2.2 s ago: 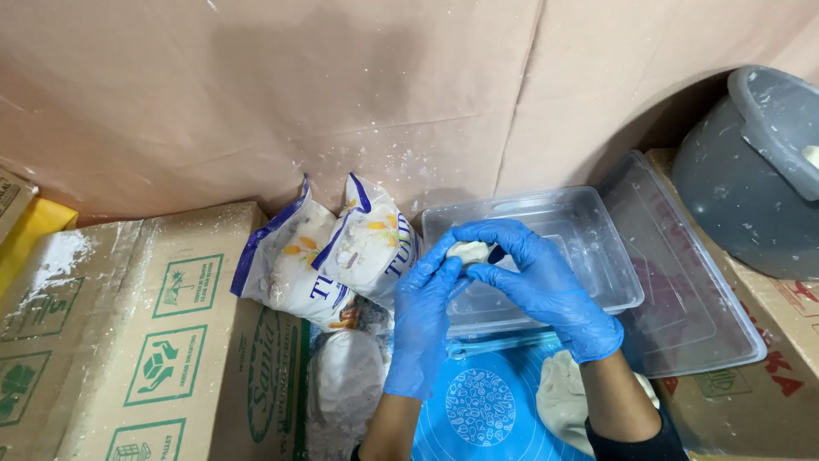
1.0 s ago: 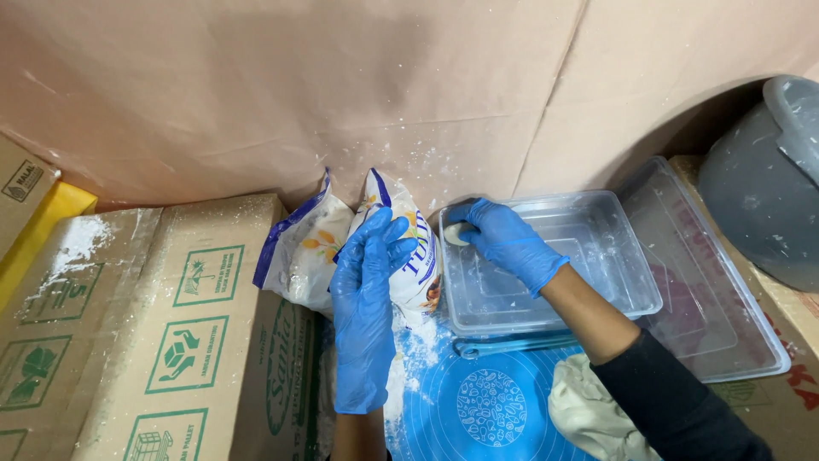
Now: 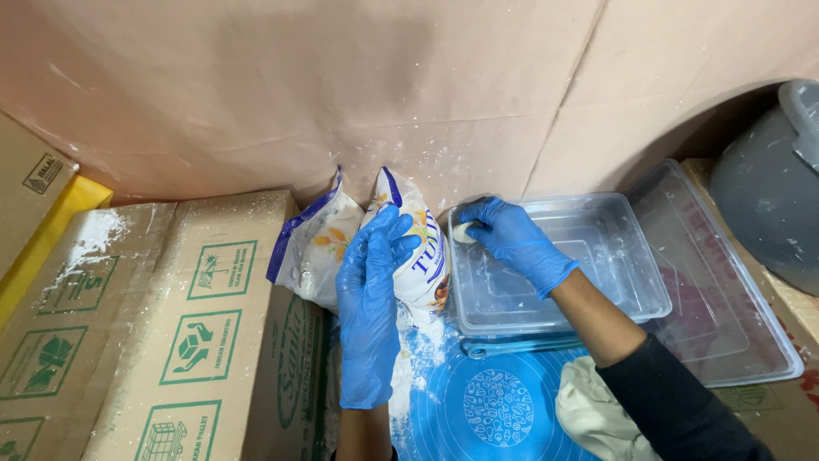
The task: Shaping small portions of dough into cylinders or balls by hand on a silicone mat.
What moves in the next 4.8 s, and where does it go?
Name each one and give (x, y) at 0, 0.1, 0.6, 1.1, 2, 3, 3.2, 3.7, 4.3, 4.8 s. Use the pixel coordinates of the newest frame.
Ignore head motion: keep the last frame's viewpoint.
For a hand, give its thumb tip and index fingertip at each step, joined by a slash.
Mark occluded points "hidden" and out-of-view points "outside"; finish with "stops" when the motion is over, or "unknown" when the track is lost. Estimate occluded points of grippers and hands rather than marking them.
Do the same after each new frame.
left hand: (379, 238)/(392, 214) (379, 238)/(393, 216) (389, 239)/(402, 216) (452, 261)/(446, 257) (483, 317)/(449, 282) (567, 405)/(560, 392) (569, 406)/(560, 392) (569, 409)/(559, 393) (568, 410)/(562, 389) (566, 419)/(571, 374)
right hand: (469, 232)/(460, 216) (470, 229)/(464, 210) (491, 192)/(497, 186) (522, 227)/(514, 211) (569, 318)/(559, 304) (588, 377)/(574, 395) (571, 386)/(567, 391) (610, 394)/(608, 392) (622, 373)/(607, 382) (615, 385)/(603, 377)

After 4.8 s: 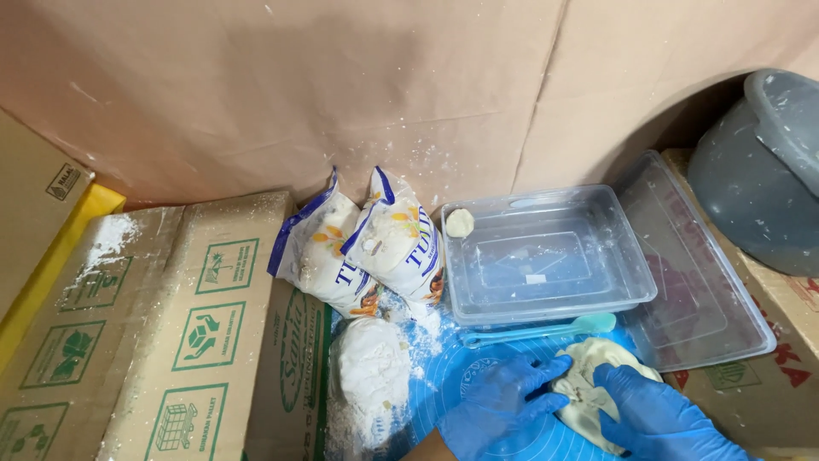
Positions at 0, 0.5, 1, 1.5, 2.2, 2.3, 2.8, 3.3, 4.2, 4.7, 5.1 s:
small oblong dough piece: hidden (650, 386) (618, 350) hidden hidden hidden hidden hidden (489, 274) (471, 286) (442, 279)
left hand: (560, 405)/(564, 362) (561, 406)/(557, 365) (548, 351)/(541, 303) (459, 251)/(458, 199) (520, 296)/(521, 250) (527, 307)/(529, 264) (509, 299)/(510, 268) (484, 289)/(486, 284) (489, 288)/(479, 235) (461, 262)/(447, 216) (426, 255)/(411, 212)
right hand: (605, 369)/(596, 364) (631, 393)/(622, 373) (635, 309)/(589, 315) (474, 307)/(479, 239) (529, 294)/(525, 216) (555, 269)/(544, 196) (521, 282)/(512, 216) (506, 288)/(498, 218) (506, 243)/(502, 190) (484, 274)/(478, 210) (463, 292)/(446, 238)

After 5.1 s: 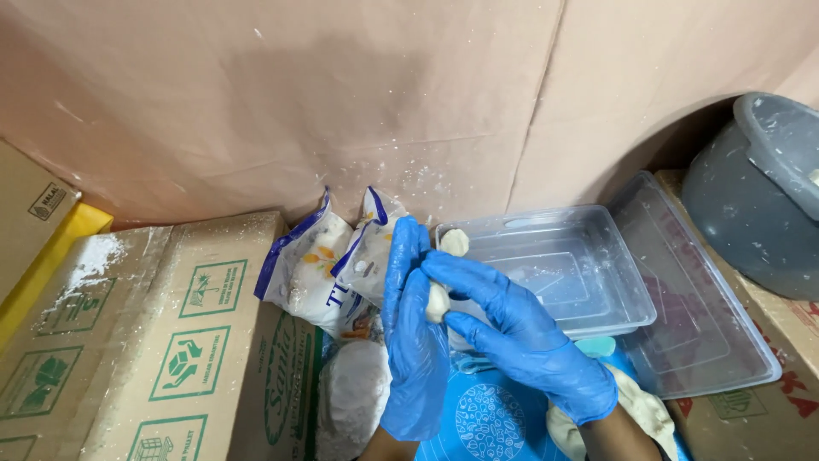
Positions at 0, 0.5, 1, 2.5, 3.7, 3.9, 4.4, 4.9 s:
small oblong dough piece: (436, 302) (480, 263) (484, 268) (456, 321) (445, 285) (444, 285) (464, 343) (435, 338)
left hand: (420, 278)/(405, 234) (430, 268)/(422, 228) (482, 279)/(475, 243) (448, 277)/(435, 235) (424, 270)/(439, 235) (416, 268)/(437, 232) (453, 301)/(445, 249) (424, 286)/(411, 240)
right hand: (457, 316)/(440, 261) (486, 276)/(482, 241) (515, 268)/(505, 226) (472, 306)/(477, 249) (542, 278)/(538, 228) (656, 269)/(646, 209) (476, 302)/(478, 241) (454, 325)/(441, 263)

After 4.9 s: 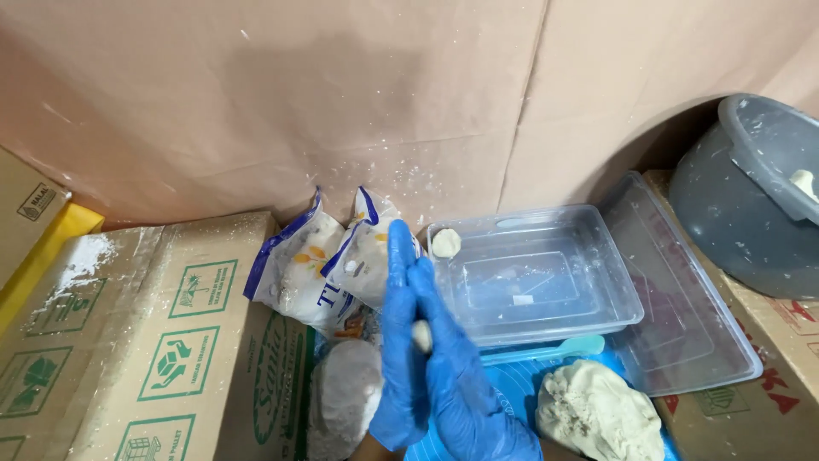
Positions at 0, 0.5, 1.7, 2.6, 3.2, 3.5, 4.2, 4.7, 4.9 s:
small oblong dough piece: (422, 336) (451, 337) hidden (467, 428) (484, 426) (483, 425) (481, 424) hidden hidden
left hand: (411, 284)/(400, 239) (446, 307)/(432, 263) (411, 374)/(415, 356) (422, 379)/(424, 360) (469, 454)/(469, 411) (469, 450)/(470, 410) (469, 442)/(467, 392) (412, 383)/(407, 362) (416, 384)/(413, 364)
right hand: (439, 323)/(429, 262) (469, 332)/(444, 282) outside/(416, 422) outside/(427, 380) (525, 435)/(518, 402) (513, 434)/(492, 398) (502, 428)/(481, 392) outside/(419, 427) outside/(422, 420)

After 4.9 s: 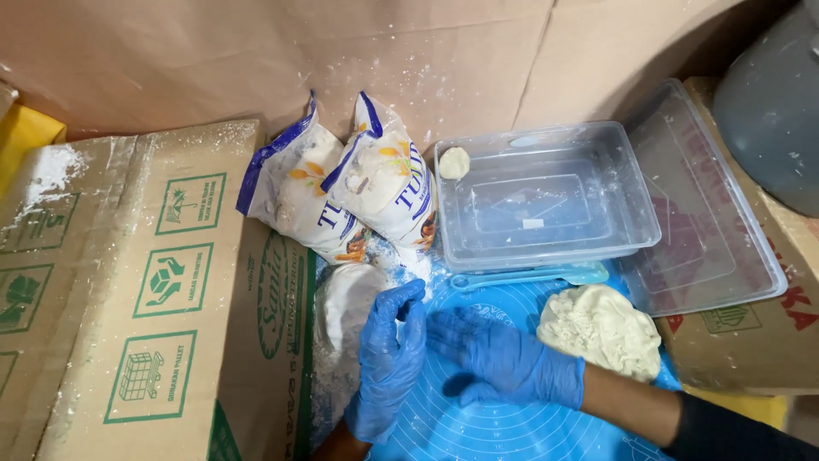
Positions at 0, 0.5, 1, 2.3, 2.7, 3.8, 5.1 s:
small oblong dough piece: hidden hidden (472, 359) (478, 362) (474, 347) (473, 340) (469, 342)
left hand: (421, 305)/(418, 286) (428, 309)/(422, 292) (436, 314)/(431, 293) (469, 381)/(469, 353) (472, 365)/(468, 330) (468, 357)/(461, 328) (461, 347)/(456, 325)
right hand: (462, 418)/(425, 340) (456, 406)/(424, 331) (476, 353)/(463, 323) (503, 365)/(485, 332) (487, 366)/(470, 337) (484, 358)/(471, 317) (475, 363)/(460, 319)

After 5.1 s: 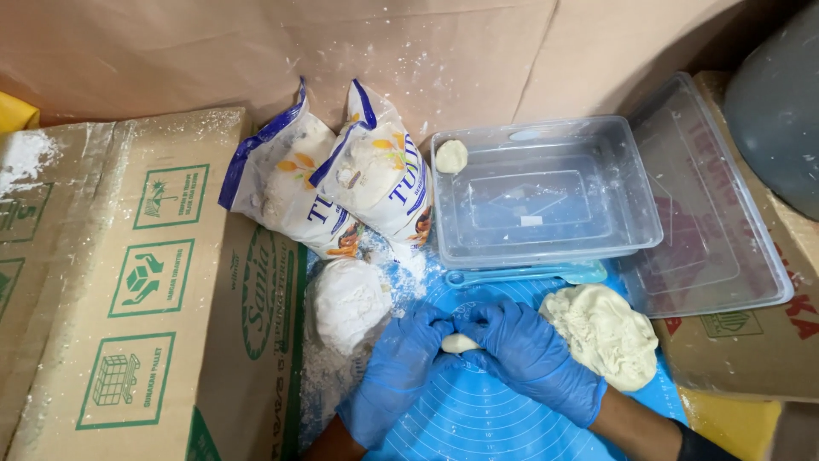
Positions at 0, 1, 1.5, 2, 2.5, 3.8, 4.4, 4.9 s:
small oblong dough piece: (462, 342) (470, 342) (472, 342) (474, 341) (470, 341) (467, 361) (476, 342) (478, 341)
left hand: (454, 347)/(449, 325) (444, 347)/(435, 321) (447, 365)/(442, 333) (437, 337)/(440, 331) (454, 347)/(440, 320) (460, 378)/(455, 343) (462, 362)/(457, 317) (457, 366)/(449, 333)
right hand: (467, 363)/(453, 318) (496, 351)/(496, 323) (501, 357)/(489, 319) (509, 345)/(508, 332) (478, 347)/(470, 296) (493, 373)/(472, 339) (490, 357)/(474, 316) (512, 342)/(513, 326)

